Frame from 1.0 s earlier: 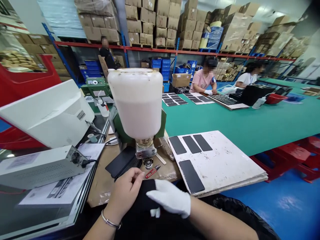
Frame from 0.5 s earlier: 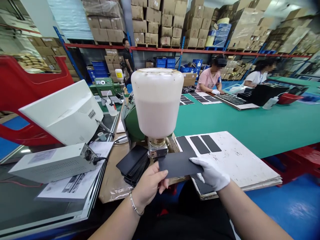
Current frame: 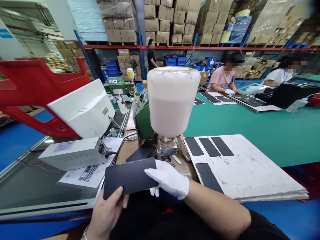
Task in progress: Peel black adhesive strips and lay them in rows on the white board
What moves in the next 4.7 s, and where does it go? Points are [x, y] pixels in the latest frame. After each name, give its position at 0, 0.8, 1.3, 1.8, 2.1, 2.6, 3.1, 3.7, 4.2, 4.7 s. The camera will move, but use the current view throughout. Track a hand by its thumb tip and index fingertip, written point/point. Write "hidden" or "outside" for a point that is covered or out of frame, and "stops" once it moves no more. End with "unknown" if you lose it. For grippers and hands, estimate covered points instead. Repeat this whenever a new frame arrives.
black rectangular strip: [131, 177] [179, 185] [177, 184] [146, 204] [173, 188] [177, 165] [132, 194] [189, 181] [145, 194] [227, 174]
left hand: [121, 183]/[120, 187] [178, 173]/[177, 176] [172, 163]/[169, 168] [148, 185]/[151, 184] [168, 202]/[172, 201] [162, 162]/[163, 168] [118, 194]/[117, 202] [166, 164]/[176, 158] [116, 179]/[136, 169] [156, 182]/[161, 182]
right hand: [146, 170]/[141, 176] [201, 167]/[186, 175] [182, 168]/[172, 163] [150, 188]/[153, 185] [180, 177]/[183, 174] [190, 162]/[188, 165] [145, 187]/[145, 179] [186, 171]/[182, 167] [140, 184]/[136, 177] [224, 168]/[221, 155]

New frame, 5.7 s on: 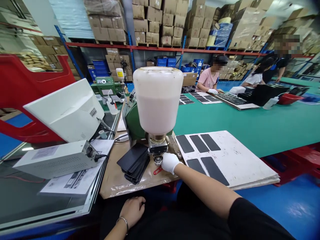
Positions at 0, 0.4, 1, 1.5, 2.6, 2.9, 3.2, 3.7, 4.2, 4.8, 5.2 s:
thin metal tool: hidden hidden hidden [158, 165] [163, 163] [163, 162] [164, 161] [163, 160] [163, 160] [164, 159] [165, 159]

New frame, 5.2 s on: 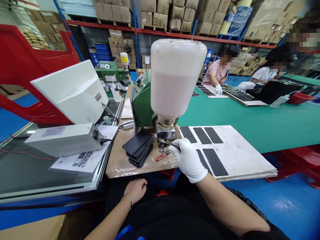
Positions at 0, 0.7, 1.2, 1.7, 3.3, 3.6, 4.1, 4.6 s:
black rectangular strip: hidden hidden hidden hidden [134, 142] [134, 142] [141, 138] [136, 136]
left hand: [144, 186]/[147, 185] [144, 186]/[147, 185] [144, 186]/[147, 185] [144, 186]/[147, 186] [146, 186]/[148, 185] [152, 187]/[154, 187] [142, 143]/[136, 139] [137, 142]/[133, 138]

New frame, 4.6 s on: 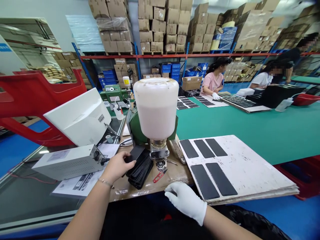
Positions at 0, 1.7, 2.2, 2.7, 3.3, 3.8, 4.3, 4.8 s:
black rectangular strip: [135, 155] [162, 168] [139, 182] [179, 183] [142, 202] [183, 170] [135, 174] [147, 202]
black rectangular strip: hidden [128, 201] [144, 196] [158, 191] [118, 230] [152, 200] [91, 218] [108, 237]
left hand: [135, 162]/[132, 158] [153, 169]/[153, 174] unknown
right hand: [167, 192]/[167, 195] [178, 164]/[178, 167] [158, 177]/[156, 180] [183, 164]/[174, 166] [142, 186]/[147, 181] [194, 167]/[191, 164] [147, 171]/[144, 171] [154, 196]/[152, 181]

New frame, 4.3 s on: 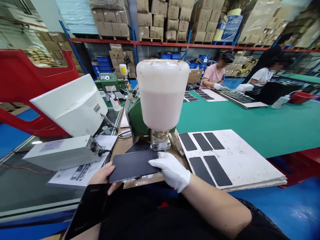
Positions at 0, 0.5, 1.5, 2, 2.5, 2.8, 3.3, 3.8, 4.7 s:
black rectangular strip: [135, 165] [147, 192] [140, 186] [233, 159] [234, 168] stops
black rectangular strip: [90, 209] [109, 229] [125, 204] [131, 196] [160, 189] [164, 177] [184, 155] [123, 171] [151, 181]
left hand: [119, 166]/[123, 171] [138, 187]/[145, 191] unknown
right hand: [149, 162]/[145, 162] [156, 187]/[152, 172] [138, 177]/[132, 169] [230, 155]/[224, 143] [187, 171]/[184, 163] [165, 183]/[159, 182] [194, 154]/[207, 171] [139, 168]/[137, 174] [156, 160]/[148, 160]

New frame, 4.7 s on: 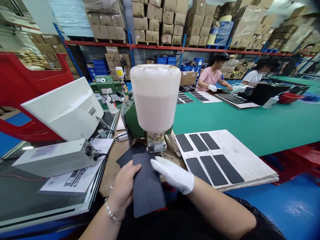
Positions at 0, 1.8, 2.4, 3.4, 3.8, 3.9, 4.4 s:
black rectangular strip: [147, 184] [148, 190] [150, 183] [245, 163] [244, 166] stops
black rectangular strip: hidden [130, 154] [130, 154] [130, 154] [135, 151] [136, 149] [128, 162]
left hand: [144, 165]/[145, 160] [141, 173]/[139, 176] [129, 165]/[143, 165] [140, 161]/[144, 157] [139, 156]/[133, 154] [140, 155]/[134, 154] [132, 169]/[129, 167]
right hand: [152, 162]/[145, 163] [157, 195]/[153, 184] [147, 170]/[144, 166] [240, 152]/[240, 145] unknown

